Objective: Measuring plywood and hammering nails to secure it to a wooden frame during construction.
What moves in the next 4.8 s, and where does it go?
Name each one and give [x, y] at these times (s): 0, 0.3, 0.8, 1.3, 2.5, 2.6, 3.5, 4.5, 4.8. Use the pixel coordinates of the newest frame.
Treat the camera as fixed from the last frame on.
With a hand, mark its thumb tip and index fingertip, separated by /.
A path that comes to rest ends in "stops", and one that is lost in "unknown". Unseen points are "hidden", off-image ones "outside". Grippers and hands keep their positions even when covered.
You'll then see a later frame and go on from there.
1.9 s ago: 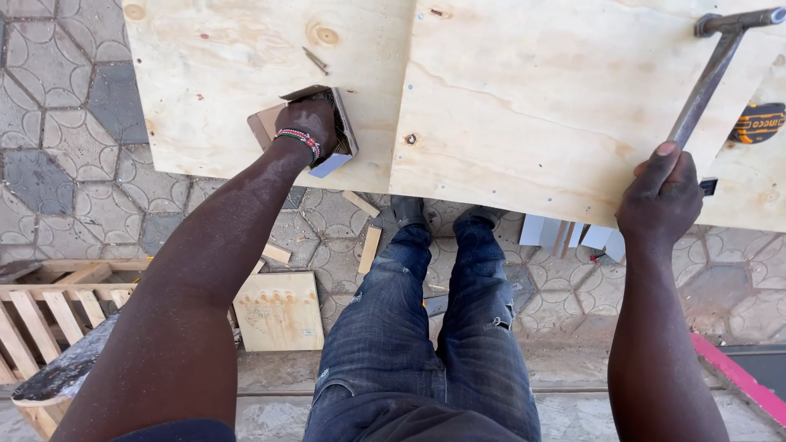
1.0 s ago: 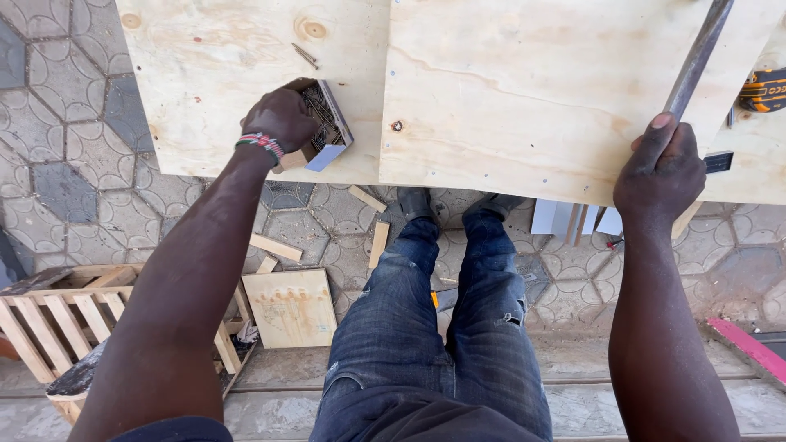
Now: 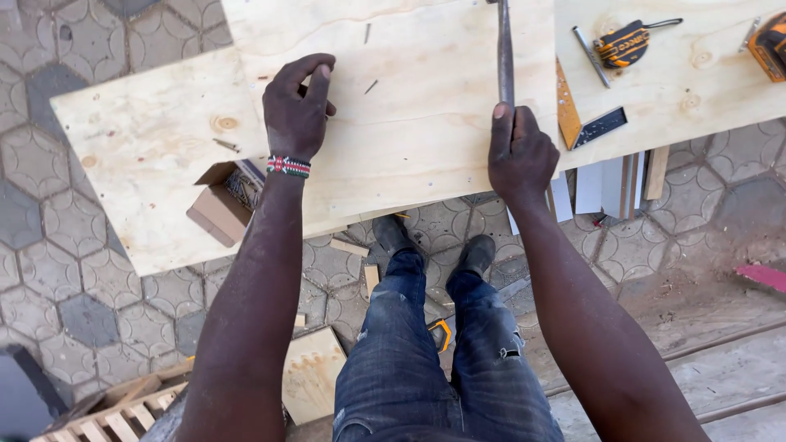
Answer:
metal hammer: [505, 61] [558, 64] [571, 67] [564, 68] [572, 153] [566, 141] [521, 130] [516, 139] [556, 134]
left hand: [325, 67]/[336, 61] [410, 91]/[403, 74] [470, 93]/[481, 83] [471, 90]/[476, 71] [484, 90]/[487, 83] [484, 89]/[487, 83] [483, 91]/[484, 90] [462, 108]/[479, 67] [462, 109]/[479, 66]
right hand: [503, 110]/[507, 129] [537, 125]/[514, 141] [547, 125]/[520, 142] [547, 129]/[520, 146] [567, 218]/[537, 225] [563, 209]/[532, 215] [532, 187]/[512, 203] [531, 196]/[522, 220] [544, 201]/[527, 220]

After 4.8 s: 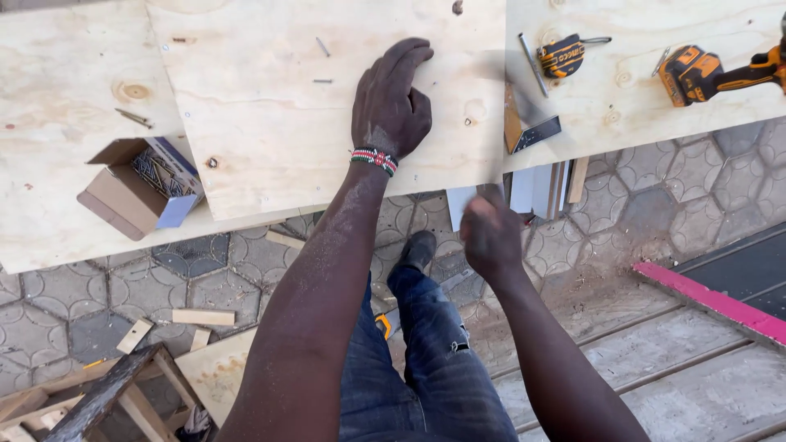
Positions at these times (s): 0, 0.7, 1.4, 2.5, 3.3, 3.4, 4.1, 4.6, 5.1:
metal hammer: [501, 135] [464, 133] [519, 191] [512, 205] [498, 188] [490, 183] [512, 193] [553, 203] [517, 209]
small steel nail: [323, 47] [323, 47] [351, 46] [439, 137] [442, 139] [443, 139] [443, 138] [443, 140] [441, 132]
left hand: [409, 100]/[429, 55] [409, 96]/[425, 51] [343, 41]/[340, 37] [433, 137]/[436, 136] stops
right hand: [487, 201]/[469, 219] [467, 182]/[465, 210] [510, 246]/[488, 266] [505, 263]/[480, 279] [495, 253]/[471, 267] [488, 250]/[466, 264] [488, 259]/[465, 269] [524, 270]/[490, 269] [506, 269]/[479, 280]

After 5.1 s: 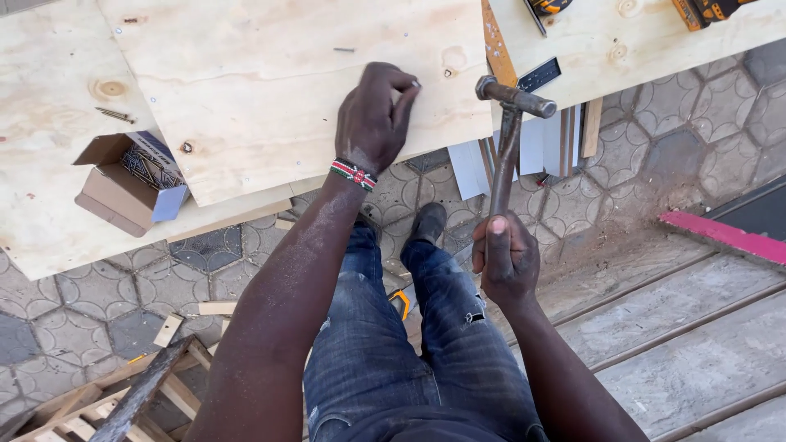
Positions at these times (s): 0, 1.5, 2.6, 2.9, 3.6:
metal hammer: [506, 157] [467, 132] [461, 136] [451, 141] [454, 134]
left hand: [415, 92]/[414, 92] [421, 91]/[419, 89] [396, 106]/[410, 59] [395, 108]/[410, 59] [394, 99]/[407, 65]
right hand: [498, 222]/[475, 239] [472, 198]/[462, 222] [470, 188]/[464, 212] [474, 197]/[470, 226] [459, 192]/[462, 221]

